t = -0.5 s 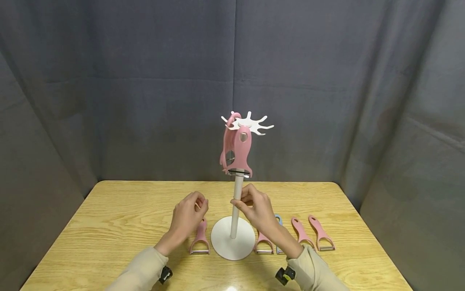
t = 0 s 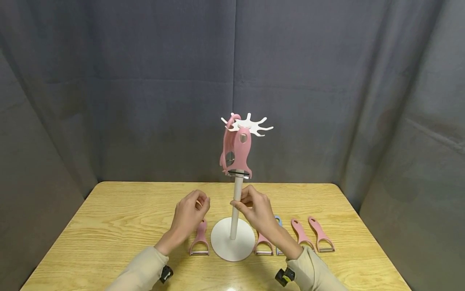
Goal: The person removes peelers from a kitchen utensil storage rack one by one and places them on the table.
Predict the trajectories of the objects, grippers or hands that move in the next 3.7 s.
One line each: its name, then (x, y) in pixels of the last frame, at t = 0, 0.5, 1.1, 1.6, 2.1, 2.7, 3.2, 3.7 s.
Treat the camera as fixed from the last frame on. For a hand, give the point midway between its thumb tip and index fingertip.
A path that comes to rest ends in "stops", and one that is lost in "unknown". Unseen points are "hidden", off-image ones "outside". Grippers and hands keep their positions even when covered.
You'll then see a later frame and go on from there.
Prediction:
left hand: (210, 198) (212, 192) (212, 186) (212, 183) (212, 179) (213, 174) (212, 168) (212, 164)

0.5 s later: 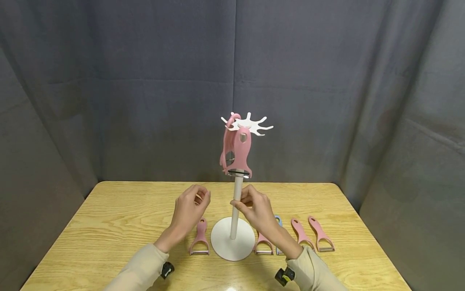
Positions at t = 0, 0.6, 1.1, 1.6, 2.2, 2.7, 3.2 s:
left hand: (212, 192) (212, 186) (212, 183) (212, 179) (214, 174) (213, 168) (212, 164)

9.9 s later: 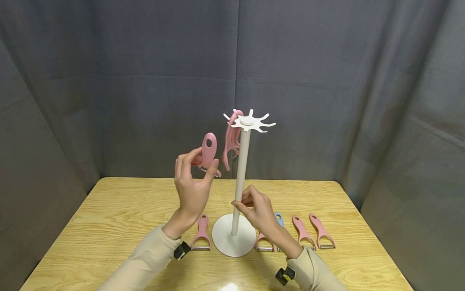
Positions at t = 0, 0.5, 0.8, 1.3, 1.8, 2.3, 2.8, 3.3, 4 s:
pink peeler: (208, 156) (203, 160) (202, 163) (200, 165) (199, 169) (198, 173) (197, 179) (195, 183) (193, 187)
left hand: (212, 155) (208, 160) (206, 162) (205, 165) (203, 169) (203, 173) (202, 177) (200, 181) (198, 183)

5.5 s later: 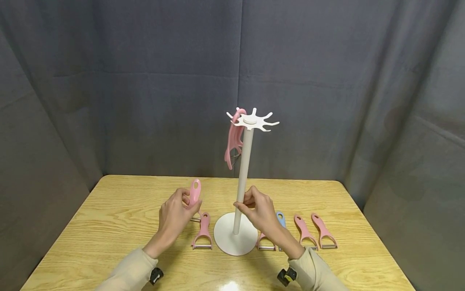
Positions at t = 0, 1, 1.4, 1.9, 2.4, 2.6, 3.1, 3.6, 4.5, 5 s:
pink peeler: (193, 200) (190, 208) (189, 212) (187, 218) (186, 222) (186, 223) (183, 227) stops
left hand: (199, 195) (195, 204) (194, 207) (192, 212) (191, 215) (191, 216) (188, 220) (188, 222) (186, 220) (186, 211)

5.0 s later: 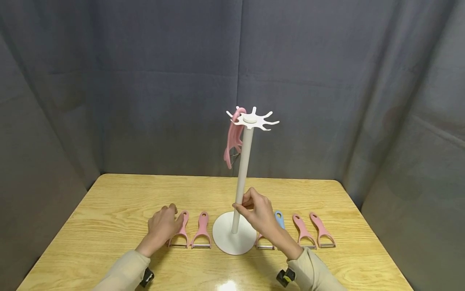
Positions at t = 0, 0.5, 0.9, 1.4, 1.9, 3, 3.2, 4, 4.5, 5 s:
left hand: (184, 210) (188, 205) (190, 202) (193, 199) (195, 197) (200, 192) (200, 191) (205, 185) (205, 182) (206, 179)

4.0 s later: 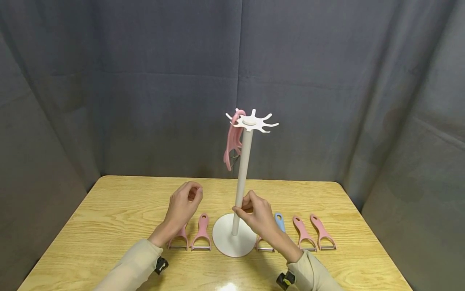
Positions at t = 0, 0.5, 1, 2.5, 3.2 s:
left hand: (205, 187) (205, 183) (205, 181) (215, 165) (221, 146)

